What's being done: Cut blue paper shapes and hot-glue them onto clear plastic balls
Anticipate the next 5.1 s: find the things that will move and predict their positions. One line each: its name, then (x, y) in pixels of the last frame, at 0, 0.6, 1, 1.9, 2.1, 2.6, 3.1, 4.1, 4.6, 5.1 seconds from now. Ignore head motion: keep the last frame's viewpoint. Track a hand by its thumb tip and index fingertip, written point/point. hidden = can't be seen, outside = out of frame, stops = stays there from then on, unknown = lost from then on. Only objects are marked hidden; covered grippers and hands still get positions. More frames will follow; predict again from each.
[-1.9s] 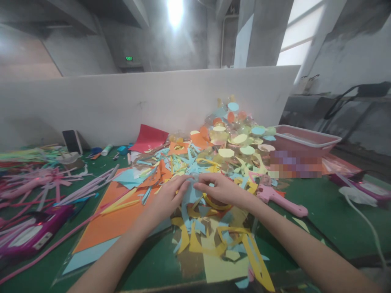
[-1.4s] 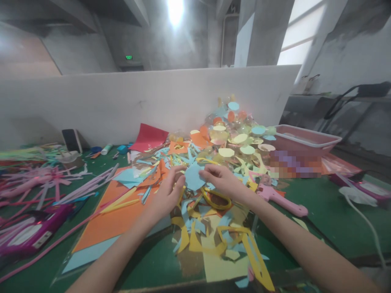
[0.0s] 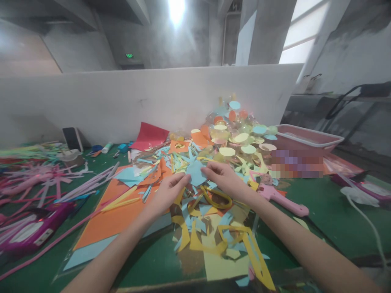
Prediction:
left hand: (191, 175)/(189, 189) (192, 177)/(191, 191) (192, 177)/(193, 190) (190, 174)/(189, 178) stops

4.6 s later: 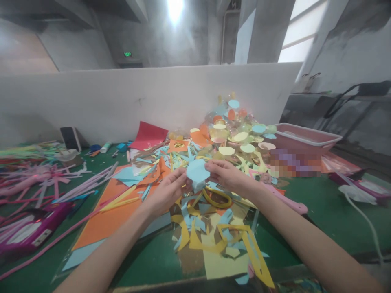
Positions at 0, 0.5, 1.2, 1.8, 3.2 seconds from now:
clear plastic ball with blue paper shapes: (197, 175) (197, 175) (197, 173) (197, 173) (208, 164)
left hand: (187, 174)/(187, 179) (187, 173)/(189, 179) (188, 171)/(190, 176) (187, 170)/(194, 167) (176, 165)/(176, 176)

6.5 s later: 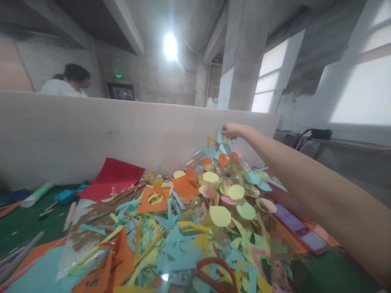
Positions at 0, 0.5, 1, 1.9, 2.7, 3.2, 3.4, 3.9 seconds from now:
clear plastic ball with blue paper shapes: (222, 139) (223, 146) (228, 147) stops
right hand: (223, 135)/(224, 137) (218, 137)/(228, 145) (224, 129)/(235, 135) (198, 289)/(203, 278) (187, 292)/outside outside outside outside

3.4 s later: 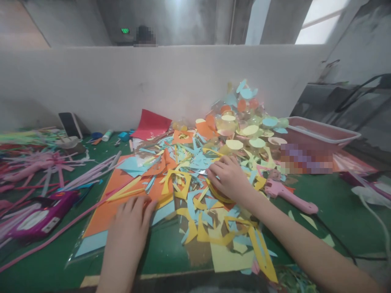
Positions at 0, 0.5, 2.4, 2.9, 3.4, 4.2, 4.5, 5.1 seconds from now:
large light blue paper sheet: (106, 238) (112, 237) hidden hidden (197, 133) (192, 143) (190, 144) (184, 147)
right hand: (207, 171)/(213, 177) (204, 175)/(210, 182) (186, 222)/(179, 207) (189, 232)/(175, 222) (232, 149)/(231, 169) (242, 143)/(232, 137) (233, 157)/(238, 132) (232, 163)/(218, 156)

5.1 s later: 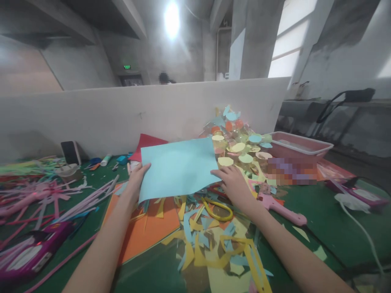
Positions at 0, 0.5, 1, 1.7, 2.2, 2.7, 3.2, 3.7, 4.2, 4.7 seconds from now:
large light blue paper sheet: (179, 168) (173, 163) (189, 169) (175, 156) (177, 156) (183, 161) (184, 164) (187, 166) (187, 170) (188, 171)
left hand: (149, 165)/(145, 161) (144, 163)/(151, 162) (170, 160)/(174, 159) (162, 167)/(159, 157) (156, 163)/(154, 154) (151, 160)/(159, 155) (177, 169)/(173, 162) (176, 171)/(173, 165) (181, 172)/(178, 169) (181, 172)/(177, 169)
right hand: (225, 180)/(211, 174) (220, 175)/(215, 174) (209, 186)/(202, 184) (203, 188)/(198, 188) (206, 177)/(205, 183) (211, 171)/(209, 177) (207, 175)/(209, 162) (206, 175)/(207, 185) (207, 174)/(205, 182) (207, 174)/(207, 182)

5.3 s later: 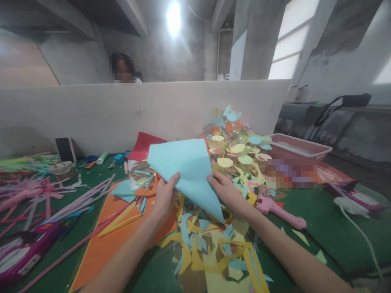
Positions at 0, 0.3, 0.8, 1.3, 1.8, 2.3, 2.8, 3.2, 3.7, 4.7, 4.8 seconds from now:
large light blue paper sheet: (187, 170) (187, 171) (187, 171) (192, 174) (193, 176) (192, 168) (194, 151) (226, 158) (225, 160) (202, 149) (199, 147)
left hand: (181, 172)/(177, 167) (181, 172)/(177, 168) (180, 172)/(177, 167) (166, 166)/(163, 174) (166, 165)/(167, 169) (166, 168)/(168, 171) (165, 163)/(162, 167) (190, 173)/(188, 180) (196, 177)/(190, 187) (177, 167)/(173, 176) (173, 165)/(170, 174)
right hand: (208, 176)/(206, 183) (208, 174)/(210, 184) (209, 173)/(209, 182) (211, 172)/(215, 182) (212, 172)/(215, 182) (214, 169)/(218, 180) (219, 167)/(213, 170) (189, 189)/(193, 194) (195, 184)/(199, 195) (217, 164)/(225, 183) (220, 161)/(228, 179)

